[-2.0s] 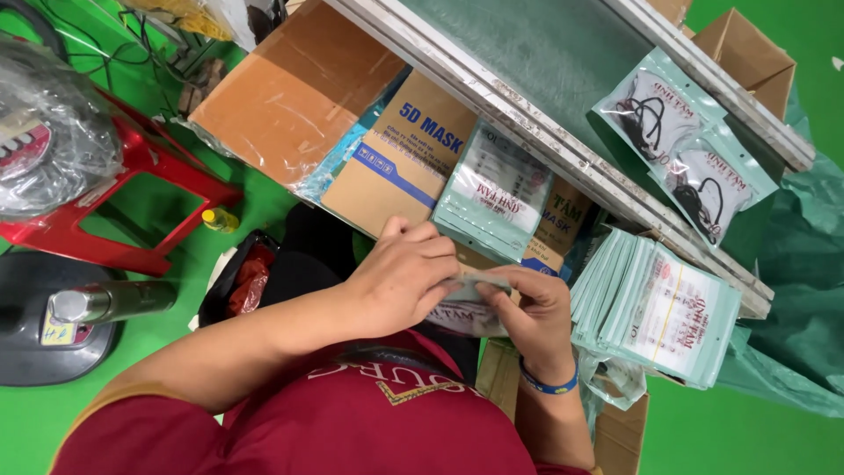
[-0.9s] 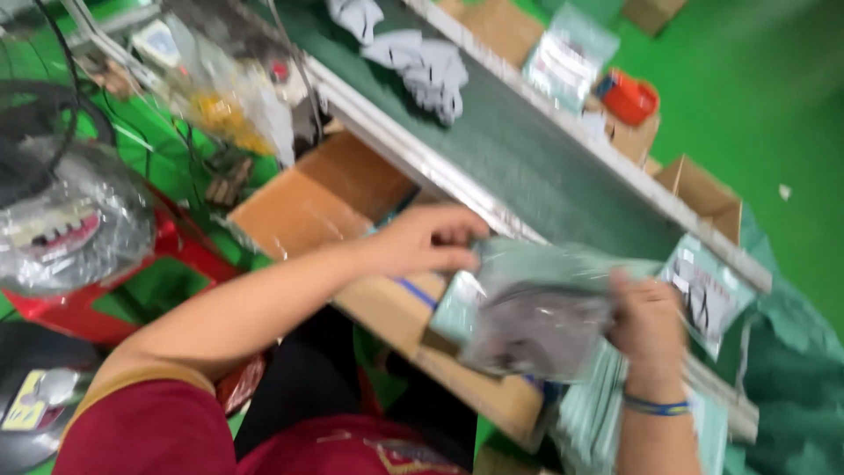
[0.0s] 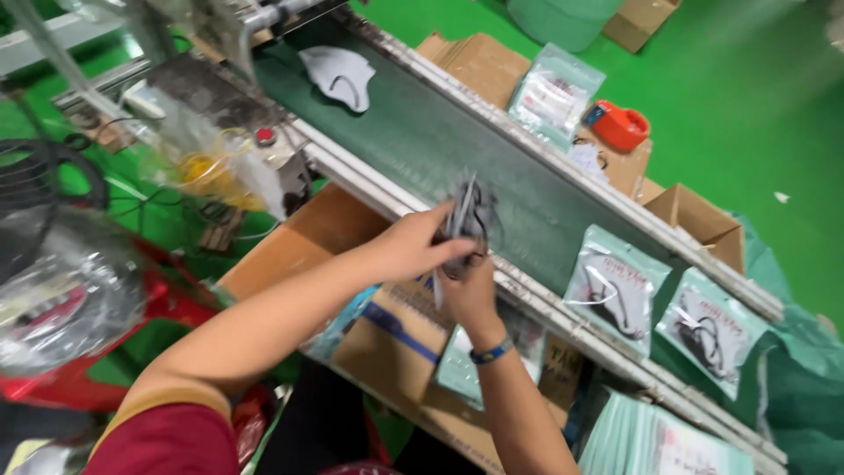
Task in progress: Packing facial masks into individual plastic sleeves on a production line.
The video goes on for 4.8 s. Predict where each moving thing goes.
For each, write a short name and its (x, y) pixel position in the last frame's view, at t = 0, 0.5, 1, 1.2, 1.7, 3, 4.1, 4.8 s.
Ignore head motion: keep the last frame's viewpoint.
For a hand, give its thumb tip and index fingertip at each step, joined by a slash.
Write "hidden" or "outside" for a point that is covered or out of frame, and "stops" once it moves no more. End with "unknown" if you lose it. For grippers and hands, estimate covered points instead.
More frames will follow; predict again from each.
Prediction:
stack of grey masks with black loops: (464, 231) (363, 295) (367, 312) (393, 316) (372, 398) (419, 388) outside outside
mint printed plastic sleeve: (491, 359) (491, 359) (491, 359) (491, 359) (480, 344) (479, 372) outside outside
left hand: (463, 235)/(451, 205) (358, 319)/(364, 272) (358, 326)/(365, 279) (359, 349)/(373, 291) (351, 392)/(372, 343) (412, 398)/(423, 387) (430, 456)/(442, 447) (417, 458)/(421, 450)
right hand: (436, 259)/(455, 237) (364, 319)/(377, 277) (390, 315)/(380, 279) (384, 337)/(389, 317) (475, 397)/(474, 386) (425, 408)/(439, 368) (443, 448)/(444, 434) (456, 449)/(456, 439)

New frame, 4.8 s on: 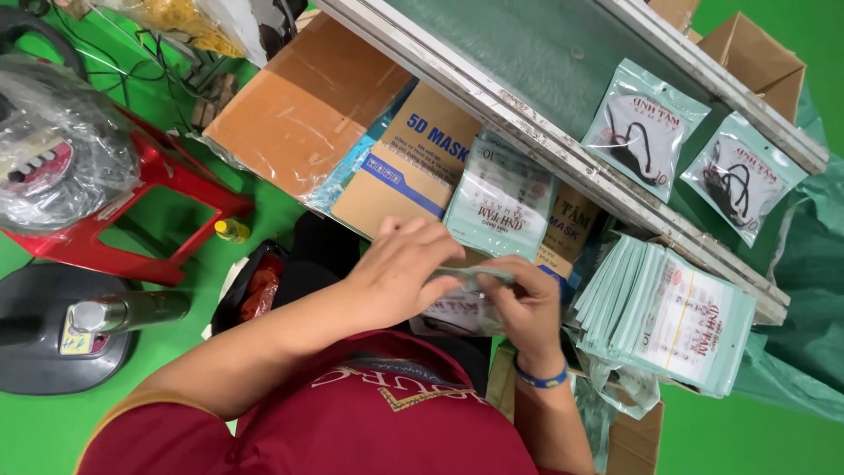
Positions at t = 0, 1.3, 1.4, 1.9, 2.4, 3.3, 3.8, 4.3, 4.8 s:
mint printed plastic sleeve: (462, 301) (690, 175) (700, 182) stops
stack of grey masks with black loops: hidden outside outside (487, 6) (389, 164) (420, 156) (387, 206) (452, 308) (447, 223)
mint printed plastic sleeve: (502, 198) (502, 198) (502, 198) (502, 198) (502, 198) (502, 198) (502, 198) (511, 189) (541, 208)
left hand: (446, 279)/(450, 272) (420, 43)/outside (420, 22)/outside outside (372, 197)/(384, 135) (376, 198)/(383, 140) (372, 213)/(380, 173) (437, 294)/(445, 281) (443, 215)/(447, 197)
right hand: (483, 279)/(483, 270) (705, 126)/(729, 104) (641, 121)/(659, 95) (445, 76)/(499, 9) (393, 194)/(406, 142) (403, 191)/(407, 171) (505, 243)/(504, 234) (494, 233)/(486, 214) (501, 212)/(505, 188)

